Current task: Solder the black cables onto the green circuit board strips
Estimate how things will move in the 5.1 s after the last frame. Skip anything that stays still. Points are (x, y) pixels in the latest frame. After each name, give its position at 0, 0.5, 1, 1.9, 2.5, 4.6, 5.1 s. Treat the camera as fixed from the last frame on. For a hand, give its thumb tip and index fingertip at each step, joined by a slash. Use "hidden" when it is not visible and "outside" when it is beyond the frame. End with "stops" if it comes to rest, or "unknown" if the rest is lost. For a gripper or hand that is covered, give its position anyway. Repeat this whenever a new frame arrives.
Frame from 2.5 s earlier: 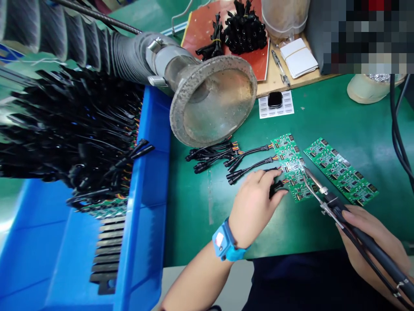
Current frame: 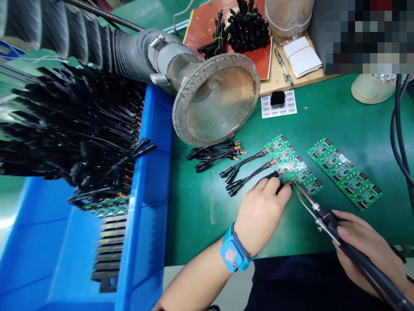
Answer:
soldering iron with solder feeder: (346, 242) (345, 219) (350, 225) (345, 238) (348, 238) hidden (354, 206)
black Y-shaped cable: (270, 177) (271, 177) (255, 188) (252, 190) (252, 191) (257, 183) (257, 183)
black Y-shaped cable: hidden hidden hidden hidden hidden (201, 156) (310, 219)
left hand: (283, 195)/(288, 189) (288, 189)/(291, 186) (292, 187)/(294, 185) (290, 185)/(291, 185) (290, 184)/(290, 186) (213, 158)/(211, 152) (328, 230)/(315, 205)
right hand: (334, 243)/(328, 234) (326, 215)/(327, 198) (330, 220)/(333, 208) (336, 236)/(329, 231) (342, 242)/(335, 234) unknown

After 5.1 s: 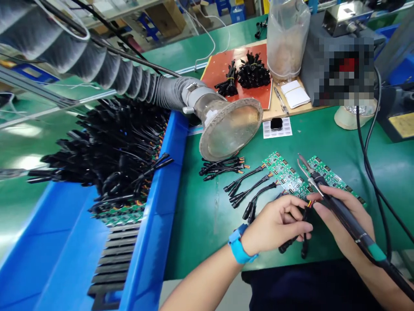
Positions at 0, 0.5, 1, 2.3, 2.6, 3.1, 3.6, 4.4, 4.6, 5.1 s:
soldering iron with solder feeder: (340, 212) (335, 215) (332, 220) (346, 257) (350, 259) (346, 257) (348, 256) (347, 254) (345, 254) (342, 254)
black Y-shaped cable: (304, 223) (300, 222) (297, 212) (290, 209) (290, 210) (290, 210) (290, 210) (290, 212) (291, 210) (292, 209)
left hand: (318, 231)/(308, 212) (312, 211)/(300, 211) (303, 214)/(299, 217) (294, 215)/(293, 211) (294, 215)/(293, 211) (293, 215)/(293, 211) (292, 214)/(292, 211) (292, 214)/(293, 212) (294, 212)/(295, 207) (295, 211)/(295, 204)
right hand: (317, 210)/(321, 189) (309, 209)/(316, 194) (309, 211)/(307, 202) (341, 258)/(334, 248) (344, 258)/(336, 249) (340, 257)/(332, 246) (342, 259)/(337, 250) (341, 260)/(335, 248) (338, 259)/(332, 246) (336, 257)/(329, 244)

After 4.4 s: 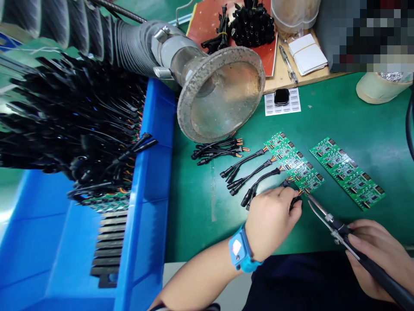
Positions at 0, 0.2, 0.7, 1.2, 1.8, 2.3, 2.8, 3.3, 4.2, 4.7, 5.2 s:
soldering iron with solder feeder: (357, 247) (355, 247) (353, 248) (356, 246) (350, 247) (352, 246) (357, 247) (356, 246) (351, 243) (359, 240) (370, 227)
left hand: (297, 203)/(297, 200) (299, 202)/(300, 196) (300, 201)/(301, 192) (301, 199)/(301, 195) (301, 200)/(302, 195) (301, 199)/(300, 194) (301, 198)/(301, 195) (301, 198)/(301, 195) (301, 198)/(300, 193) stops
right hand: (347, 250)/(346, 242) (345, 249)/(341, 239) (343, 248)/(340, 238) (348, 252)/(345, 242) (342, 247)/(337, 238) (344, 246)/(338, 236) (346, 248)/(344, 237) (346, 247)/(342, 237) (340, 245)/(337, 232) (355, 244)/(351, 235) (366, 242)/(373, 229)

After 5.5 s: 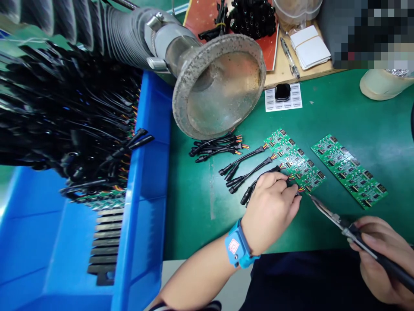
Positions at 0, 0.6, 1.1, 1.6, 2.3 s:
soldering iron with solder feeder: (364, 244) (356, 247) (362, 248) (355, 251) (355, 251)
right hand: (361, 250)/(358, 245) (347, 247)/(343, 240) (356, 247)/(350, 249) (346, 248)/(342, 250) (348, 248)/(344, 249)

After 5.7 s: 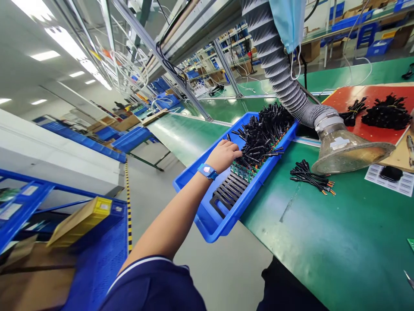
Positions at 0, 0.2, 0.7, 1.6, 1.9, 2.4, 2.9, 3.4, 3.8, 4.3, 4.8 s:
green circuit board strip: (411, 244) (411, 244) (411, 244) outside outside outside outside outside stops
black Y-shaped cable: hidden hidden hidden (388, 271) (392, 273) (363, 266) (362, 248) (351, 244) stops
left hand: (239, 154)/(242, 159) (231, 149)/(239, 138) (310, 181)/(317, 175) (400, 280)/(404, 272) (390, 280)/(406, 277) (399, 269)/(402, 270) (391, 253)/(380, 238) (371, 249)/(371, 243) stops

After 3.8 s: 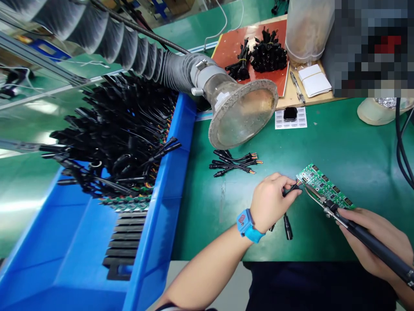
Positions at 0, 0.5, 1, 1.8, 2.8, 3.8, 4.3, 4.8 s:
soldering iron with solder feeder: (357, 232) (356, 230) (362, 230) (356, 229) (352, 232) (351, 230) (347, 231) (347, 231)
black Y-shaped cable: (285, 200) (285, 199) (285, 199) (285, 199) (286, 197) (285, 197) (295, 185) (296, 185)
right hand: (343, 229)/(341, 213) (344, 229)/(343, 213) (351, 230)/(346, 214) (343, 228)/(341, 211) (337, 227)/(336, 212) (336, 226)/(335, 212) (332, 230)/(331, 214) (334, 231)/(333, 214)

